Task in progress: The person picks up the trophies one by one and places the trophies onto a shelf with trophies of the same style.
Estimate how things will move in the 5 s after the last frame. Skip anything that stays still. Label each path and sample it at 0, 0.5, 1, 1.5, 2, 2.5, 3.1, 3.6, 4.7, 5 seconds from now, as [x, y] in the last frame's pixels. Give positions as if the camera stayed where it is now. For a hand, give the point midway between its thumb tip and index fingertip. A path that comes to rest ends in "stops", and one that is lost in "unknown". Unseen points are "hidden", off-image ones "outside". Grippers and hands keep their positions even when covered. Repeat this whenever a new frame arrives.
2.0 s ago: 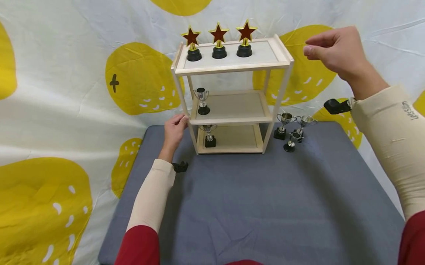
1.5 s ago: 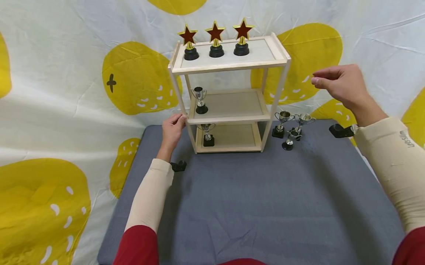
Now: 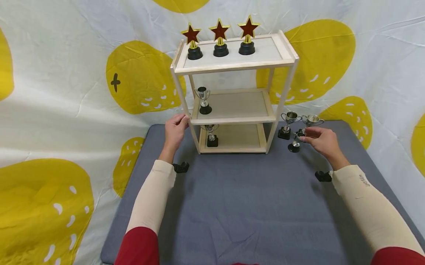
small silver cup trophy with round base: [296, 142] [297, 142] [296, 143] [296, 145] [294, 143] [292, 143] [286, 143] [279, 139] [257, 122] [252, 119]
right hand: [307, 134] [305, 135] [304, 134] [305, 134] [303, 132] [300, 132] [295, 131] [289, 127] [267, 111] [262, 107]

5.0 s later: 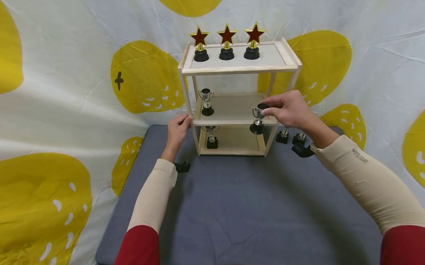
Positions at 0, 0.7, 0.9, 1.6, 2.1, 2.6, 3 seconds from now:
small silver cup trophy with round base: [260, 119] [250, 110] [248, 109] [243, 102] [240, 102] [237, 102] [237, 106]
right hand: [265, 109] [255, 100] [253, 98] [247, 90] [245, 89] [241, 91] [241, 95]

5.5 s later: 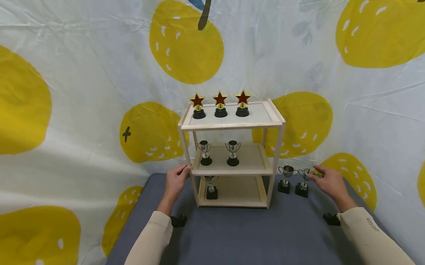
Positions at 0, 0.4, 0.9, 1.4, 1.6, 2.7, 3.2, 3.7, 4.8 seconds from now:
silver cup trophy with square base: [305, 183] [307, 184] [304, 183] [302, 181] [303, 182] [310, 189] [305, 193] [296, 197] [269, 200]
right hand: [315, 171] [314, 174] [311, 175] [310, 171] [312, 171] [318, 177] [313, 181] [305, 186] [280, 189]

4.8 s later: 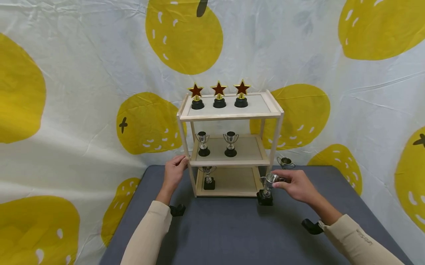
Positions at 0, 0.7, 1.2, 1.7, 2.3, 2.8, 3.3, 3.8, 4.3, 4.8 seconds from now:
silver cup trophy with square base: [268, 190] [249, 186] [238, 184] [231, 180] stops
right hand: [277, 179] [256, 177] [245, 176] [239, 172] [235, 164] [235, 164] [235, 163] [240, 168] [262, 180] [287, 181]

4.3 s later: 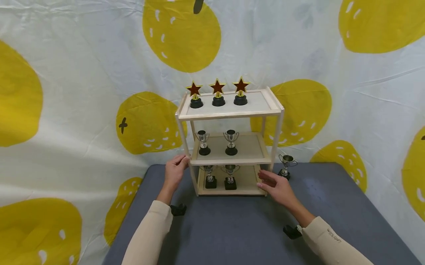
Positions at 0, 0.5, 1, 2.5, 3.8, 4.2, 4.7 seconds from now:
silver cup trophy with square base: [286, 167] [286, 167] [286, 167] [287, 170] [284, 185] [280, 189] [271, 192]
right hand: [263, 178] [289, 180] [301, 167] [292, 161] [291, 175] [287, 180] [278, 183]

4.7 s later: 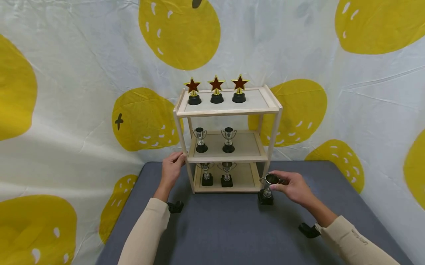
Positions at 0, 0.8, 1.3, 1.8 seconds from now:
silver cup trophy with square base: [268, 189] [252, 183] [248, 180] [247, 176]
right hand: [274, 180] [256, 174] [250, 169] [251, 161]

